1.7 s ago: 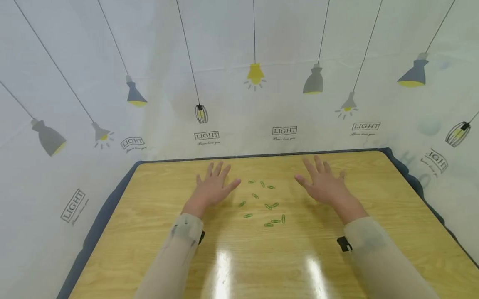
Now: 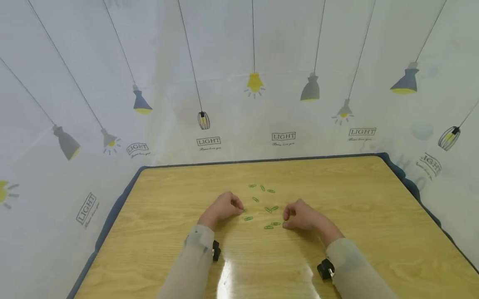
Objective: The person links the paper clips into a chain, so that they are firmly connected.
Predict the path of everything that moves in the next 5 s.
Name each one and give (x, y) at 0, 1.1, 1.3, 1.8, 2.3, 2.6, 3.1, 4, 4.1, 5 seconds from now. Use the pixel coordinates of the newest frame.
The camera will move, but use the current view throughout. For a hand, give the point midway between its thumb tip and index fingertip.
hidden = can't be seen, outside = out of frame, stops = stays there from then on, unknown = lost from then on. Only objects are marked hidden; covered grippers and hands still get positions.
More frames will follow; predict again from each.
green paper clip: (244, 210) (244, 196) (248, 191) (260, 200) (261, 200) (260, 201) (259, 200) (257, 195) (259, 195) hidden
green paper clip: (284, 222) (286, 194) (282, 193) (266, 199) (264, 199) (263, 200) (261, 200) (265, 195) stops
left hand: (243, 208) (243, 193) (247, 187) (259, 195) (258, 195) (257, 196) (257, 194) (255, 191) (257, 191) (262, 195)
right hand: (283, 221) (285, 194) (281, 190) (270, 196) (265, 194) (263, 197) (262, 197) (267, 193) stops

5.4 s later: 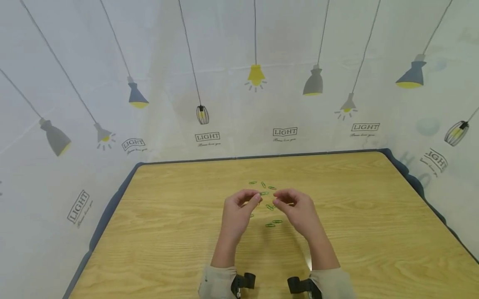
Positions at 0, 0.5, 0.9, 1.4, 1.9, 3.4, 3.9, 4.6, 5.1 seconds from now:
green paper clip: (277, 222) (277, 222) (278, 223) (279, 223) (280, 210) (273, 197) (273, 197) (276, 193) (273, 191)
left hand: (261, 192) (259, 191) (258, 192) (259, 193) (261, 193) (268, 197) (267, 197) (267, 197) (271, 190)
right hand: (272, 196) (276, 217) (278, 222) (279, 221) (278, 207) (273, 190) (273, 190) (277, 188) (276, 186)

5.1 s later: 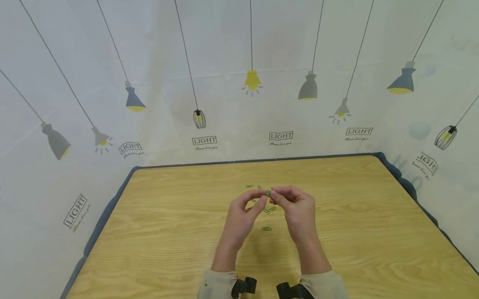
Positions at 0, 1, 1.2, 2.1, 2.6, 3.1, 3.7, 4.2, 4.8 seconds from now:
green paper clip: hidden hidden (249, 214) (246, 215) (246, 213) (242, 211) (253, 214) (259, 219) (259, 221)
green paper clip: (269, 194) (262, 199) (257, 198) (252, 200) (251, 199) (249, 196) (258, 199) (264, 207) (264, 209)
green paper clip: (272, 209) (272, 209) (272, 209) (273, 209) (273, 210) (274, 191) (267, 195) (267, 203) (266, 208)
left hand: (267, 193) (260, 197) (255, 198) (249, 199) (248, 197) (245, 194) (255, 197) (262, 204) (262, 206)
right hand: (272, 189) (272, 191) (276, 182) (272, 206) (274, 205) (272, 187) (269, 194) (268, 199) (266, 203)

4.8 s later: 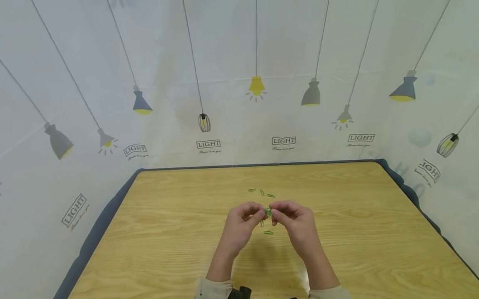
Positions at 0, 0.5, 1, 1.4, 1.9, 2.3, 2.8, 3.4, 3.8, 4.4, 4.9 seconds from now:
green paper clip: (262, 223) (258, 222) (257, 224) (265, 222) (262, 217) (263, 221) (256, 224) (252, 226) (252, 224) (252, 222) (254, 221)
green paper clip: (269, 211) (270, 210) (272, 204) (270, 204) (267, 203) (269, 204) (263, 204) stops
green paper clip: (271, 195) (271, 195) (271, 195) (271, 195) (271, 195) (271, 195) (271, 195) (270, 195) (268, 197) (271, 178) (267, 185)
left hand: (265, 209) (264, 207) (263, 208) (266, 207) (264, 200) (266, 204) (259, 203) stops
right hand: (269, 206) (270, 206) (274, 201) (273, 198) (269, 199) (272, 203) (271, 186) (269, 189) (268, 195) (267, 176) (267, 178)

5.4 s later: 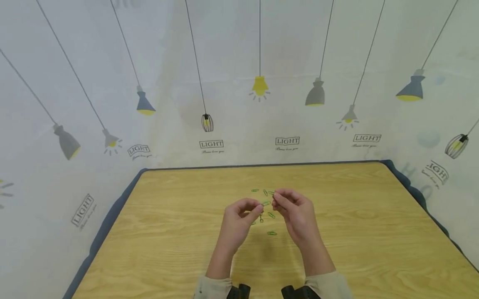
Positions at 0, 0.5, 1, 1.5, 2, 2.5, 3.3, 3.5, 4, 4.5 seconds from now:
green paper clip: (266, 203) (266, 205) (264, 200) (262, 193) (262, 192) (260, 192) hidden hidden hidden hidden
green paper clip: (272, 194) (271, 194) (268, 192) (265, 191) (264, 192) (267, 191) (264, 192) (264, 191) (262, 190) (258, 190)
left hand: (263, 203) (262, 204) (261, 196) (261, 191) (260, 190) (258, 192) (263, 191) (262, 191) (261, 189) (255, 190)

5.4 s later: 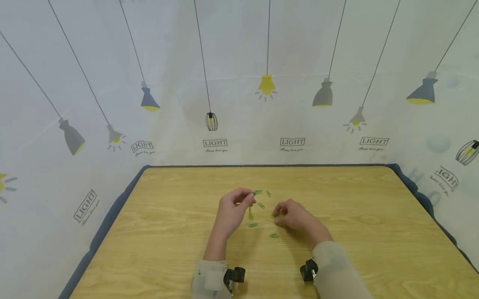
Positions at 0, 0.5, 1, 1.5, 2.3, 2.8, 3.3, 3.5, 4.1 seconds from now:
green paper clip: (257, 192) (257, 193) (258, 194) (264, 200) (265, 202) (263, 202) (263, 202) (261, 201) hidden
green paper clip: (275, 218) (275, 218) (274, 217) (268, 217) (270, 200) (266, 200) stops
left hand: (255, 192) (254, 192) (255, 193) (260, 198) stops
right hand: (273, 216) (276, 218) (274, 216) (270, 214) (272, 197) (266, 198) stops

